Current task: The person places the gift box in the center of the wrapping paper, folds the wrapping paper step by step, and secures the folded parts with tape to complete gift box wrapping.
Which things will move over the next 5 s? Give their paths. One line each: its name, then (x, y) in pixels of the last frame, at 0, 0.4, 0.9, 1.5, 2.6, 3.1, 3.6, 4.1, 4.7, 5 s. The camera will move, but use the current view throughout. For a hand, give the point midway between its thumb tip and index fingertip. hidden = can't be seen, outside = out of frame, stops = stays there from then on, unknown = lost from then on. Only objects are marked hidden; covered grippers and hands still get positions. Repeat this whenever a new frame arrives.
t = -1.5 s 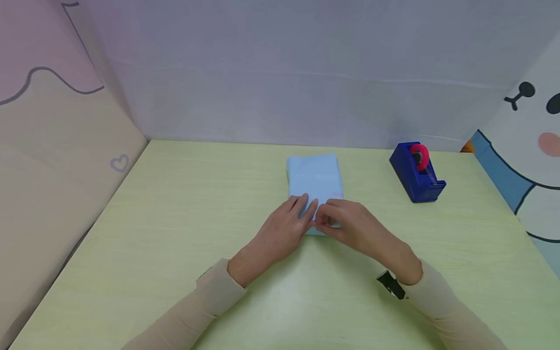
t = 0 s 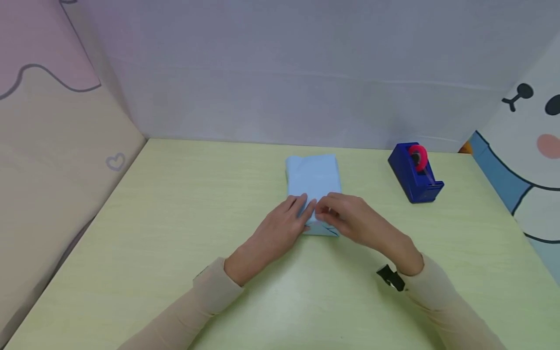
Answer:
gift box wrapped in light blue paper: (313, 194) (313, 195) (313, 195) (314, 195) (314, 193) (315, 188) (315, 184) stops
left hand: (310, 215) (311, 215) (311, 215) (310, 211) (294, 196) (293, 192) (293, 190) (293, 191) (293, 194) (293, 197)
right hand: (318, 218) (317, 217) (320, 215) (329, 205) (331, 196) (332, 193) (333, 191) (336, 191) (337, 194) (336, 196)

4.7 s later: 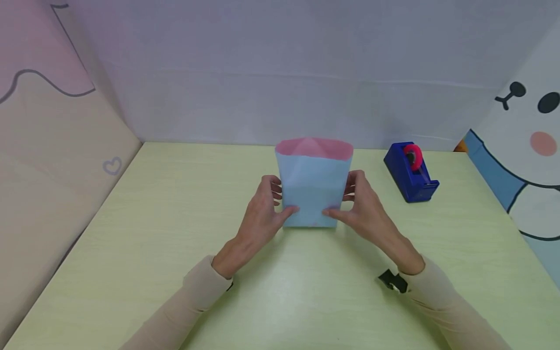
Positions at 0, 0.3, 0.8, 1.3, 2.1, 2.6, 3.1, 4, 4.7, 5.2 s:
left hand: (288, 196) (288, 199) (288, 201) (284, 199) (288, 202) (293, 203) (295, 206) (297, 204) (301, 199) (299, 191)
right hand: (332, 195) (331, 197) (332, 198) (340, 203) (338, 208) (336, 207) (333, 207) (328, 204) (326, 198) (329, 193)

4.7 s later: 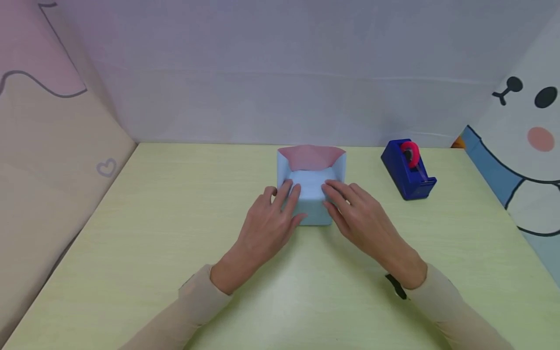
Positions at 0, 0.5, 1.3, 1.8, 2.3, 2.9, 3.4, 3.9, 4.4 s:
left hand: (298, 199) (295, 191) (282, 172) (278, 175) (280, 180) (282, 183) stops
right hand: (322, 197) (325, 192) (335, 183) (338, 183) (337, 185) (333, 186) (329, 188) (330, 178) (324, 170)

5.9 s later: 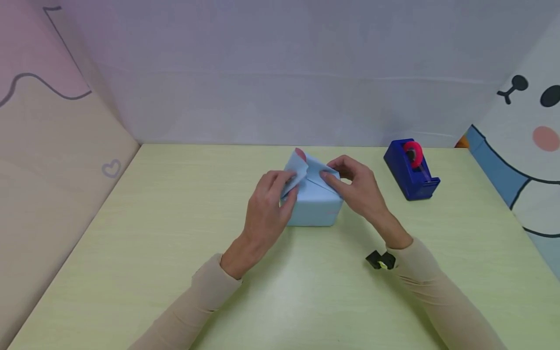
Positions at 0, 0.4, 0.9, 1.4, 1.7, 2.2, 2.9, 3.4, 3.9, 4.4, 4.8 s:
left hand: (294, 182) (301, 184) (305, 187) (309, 193) (309, 194) (309, 197) (297, 187) (299, 190) (301, 195) (297, 196) (290, 179)

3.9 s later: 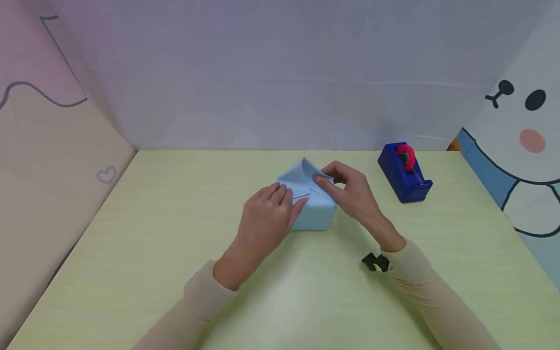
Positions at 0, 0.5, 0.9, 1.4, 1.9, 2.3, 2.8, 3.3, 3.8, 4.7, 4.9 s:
left hand: (296, 198) (292, 199) (286, 182) (291, 180) (292, 180) (290, 180) (291, 180) (291, 181) (293, 184) (297, 196) (297, 198)
right hand: (317, 178) (317, 179) (316, 179) (317, 179) (313, 183) (312, 181) (311, 181) (311, 183) (311, 182) (310, 195) (310, 197)

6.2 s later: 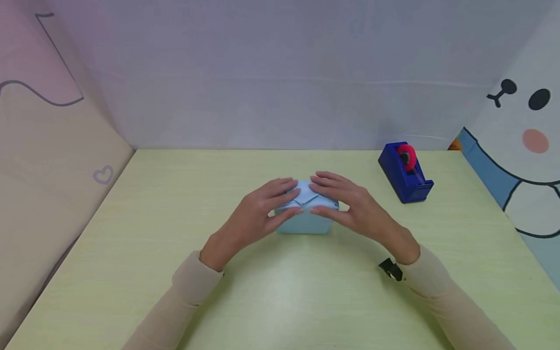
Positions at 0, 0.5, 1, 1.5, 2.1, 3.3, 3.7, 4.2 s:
right hand: (311, 201) (311, 204) (311, 208) (311, 209) (312, 206) (314, 200) (315, 200) (321, 191)

